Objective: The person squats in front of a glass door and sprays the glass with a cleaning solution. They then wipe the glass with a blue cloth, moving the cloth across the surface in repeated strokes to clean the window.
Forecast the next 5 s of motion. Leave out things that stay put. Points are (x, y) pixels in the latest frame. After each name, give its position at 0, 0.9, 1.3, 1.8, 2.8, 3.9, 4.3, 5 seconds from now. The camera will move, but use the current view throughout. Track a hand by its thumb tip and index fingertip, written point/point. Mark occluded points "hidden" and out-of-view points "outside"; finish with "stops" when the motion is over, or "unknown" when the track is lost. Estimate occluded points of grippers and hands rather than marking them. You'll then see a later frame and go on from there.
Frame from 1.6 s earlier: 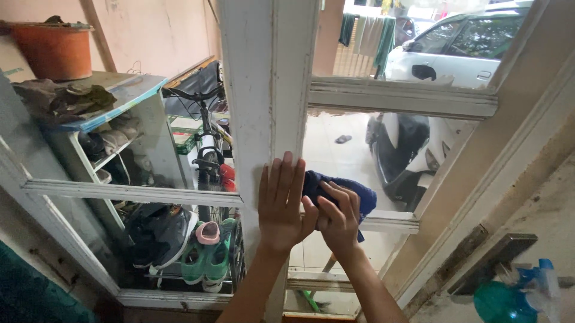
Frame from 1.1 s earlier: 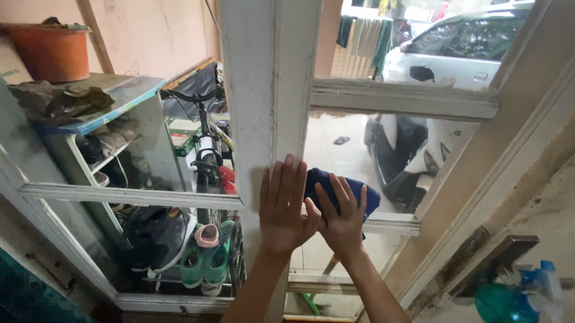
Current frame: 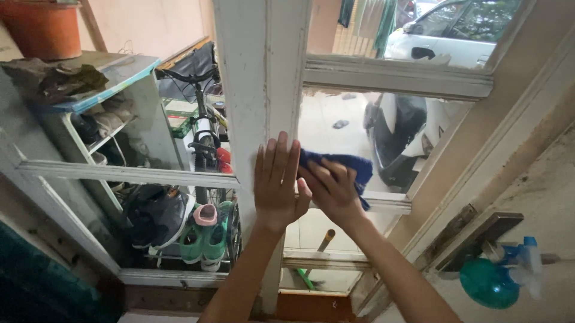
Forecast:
blue cloth: (336, 174) (353, 121) (413, 137) (389, 197) (338, 191) (395, 132) (373, 175) (411, 141)
right hand: (304, 180)/(302, 171) (325, 129)/(318, 109) (415, 126)/(425, 105) (385, 187)/(391, 175) (318, 201)/(308, 195) (378, 124)/(427, 104) (354, 183)/(364, 163) (410, 138)/(427, 122)

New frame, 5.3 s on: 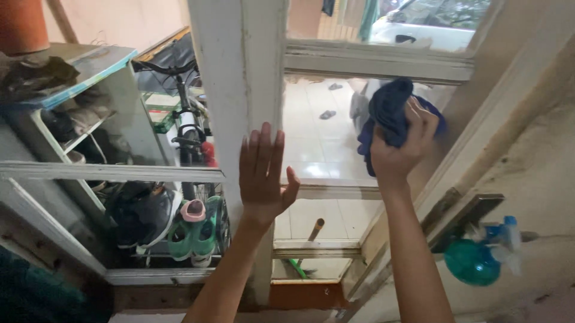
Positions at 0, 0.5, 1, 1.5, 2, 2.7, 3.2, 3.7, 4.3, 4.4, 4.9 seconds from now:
blue cloth: (397, 121) (370, 192) (389, 142) (359, 163) (348, 161) (319, 174) (323, 164) (345, 138) (362, 155) (382, 127) (372, 187)
right hand: (382, 122)/(402, 107) (354, 192)/(371, 182) (389, 133)/(409, 123) (340, 168)/(355, 156) (338, 159)/(353, 143) (292, 185)/(289, 163) (311, 165)/(296, 153) (327, 151)/(326, 126) (343, 150)/(345, 141) (381, 126)/(378, 105) (364, 196)/(362, 177)

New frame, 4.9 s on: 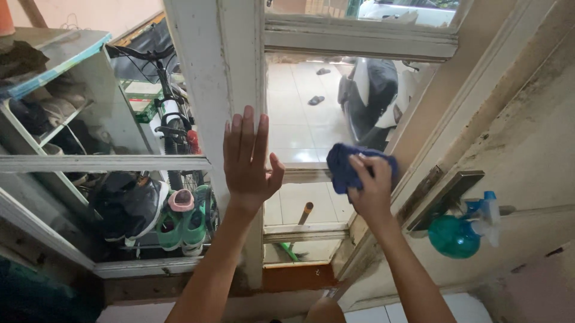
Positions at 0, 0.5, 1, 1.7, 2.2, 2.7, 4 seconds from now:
blue cloth: (359, 169) (390, 126) (386, 137) (367, 194) (368, 107) (341, 153) (321, 112)
right hand: (352, 178)/(350, 159) (395, 106)/(439, 92) (393, 123)/(410, 103) (366, 186)/(375, 165) (360, 98)/(388, 74) (326, 158)/(332, 139) (301, 100)/(324, 76)

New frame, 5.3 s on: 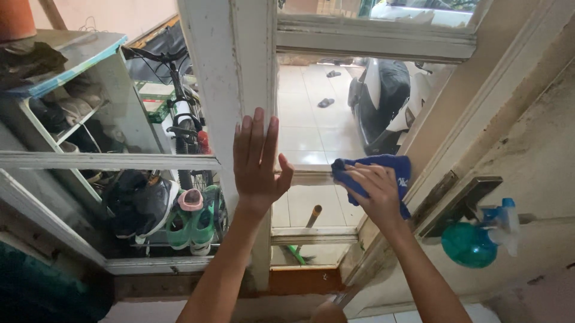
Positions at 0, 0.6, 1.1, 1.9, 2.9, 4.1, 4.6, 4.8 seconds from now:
blue cloth: (375, 179) (374, 107) (356, 164) (319, 150) (339, 108) (335, 151) (315, 103) (316, 124)
right hand: (341, 185)/(346, 172) (344, 100)/(371, 74) (333, 167)/(326, 158) (286, 157)/(281, 143) (319, 96)/(325, 79) (322, 163)/(310, 142) (283, 102)/(281, 89) (285, 129)/(282, 114)

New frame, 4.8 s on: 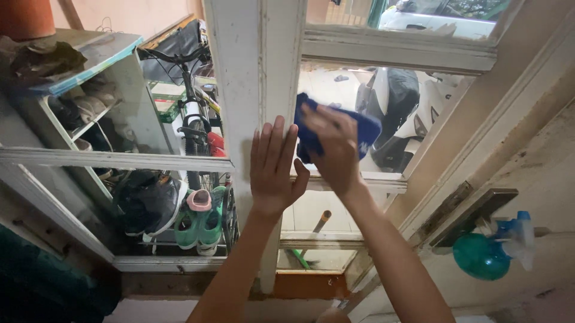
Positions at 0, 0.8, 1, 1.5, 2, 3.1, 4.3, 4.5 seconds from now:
blue cloth: (336, 130) (362, 186) (379, 191) (364, 190) (340, 100) (414, 139) (386, 180) (385, 185)
left hand: (297, 159)/(296, 127) (296, 158)/(296, 126) (297, 158)/(296, 127) (295, 159)/(295, 128) (294, 159)/(295, 129) (296, 163)/(295, 133) (367, 191)/(360, 155) (370, 207)/(356, 170)
right hand: (304, 135)/(303, 119) (334, 201)/(332, 183) (351, 203)/(355, 183) (355, 178)/(359, 166) (304, 105)/(307, 93) (428, 116)/(447, 111) (383, 176)/(391, 173) (385, 179)/(392, 177)

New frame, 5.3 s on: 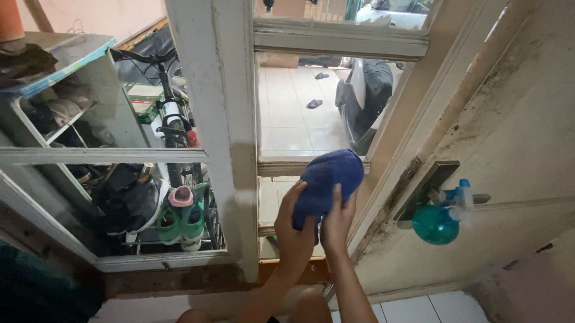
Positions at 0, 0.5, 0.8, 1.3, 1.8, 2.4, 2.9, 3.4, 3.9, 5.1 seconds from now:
blue cloth: (327, 186) (320, 180) (334, 128) (316, 100) (310, 131) (305, 121) (301, 140) (310, 127) (312, 140) (290, 121)
left hand: (308, 213)/(304, 185) (302, 192)/(297, 171) (322, 180)/(305, 141) (353, 120)/(327, 86) (328, 147)/(338, 122) (330, 127)/(338, 111) (335, 155)/(327, 128) (339, 136)/(344, 112) (339, 151)/(342, 130) (314, 129)/(306, 106)
right hand: (339, 185)/(346, 172) (311, 183)/(350, 153) (326, 137)/(353, 109) (352, 144)/(349, 116) (375, 125)/(372, 101) (378, 124)/(375, 105) (376, 127)/(370, 108) (370, 129)/(361, 109) stops

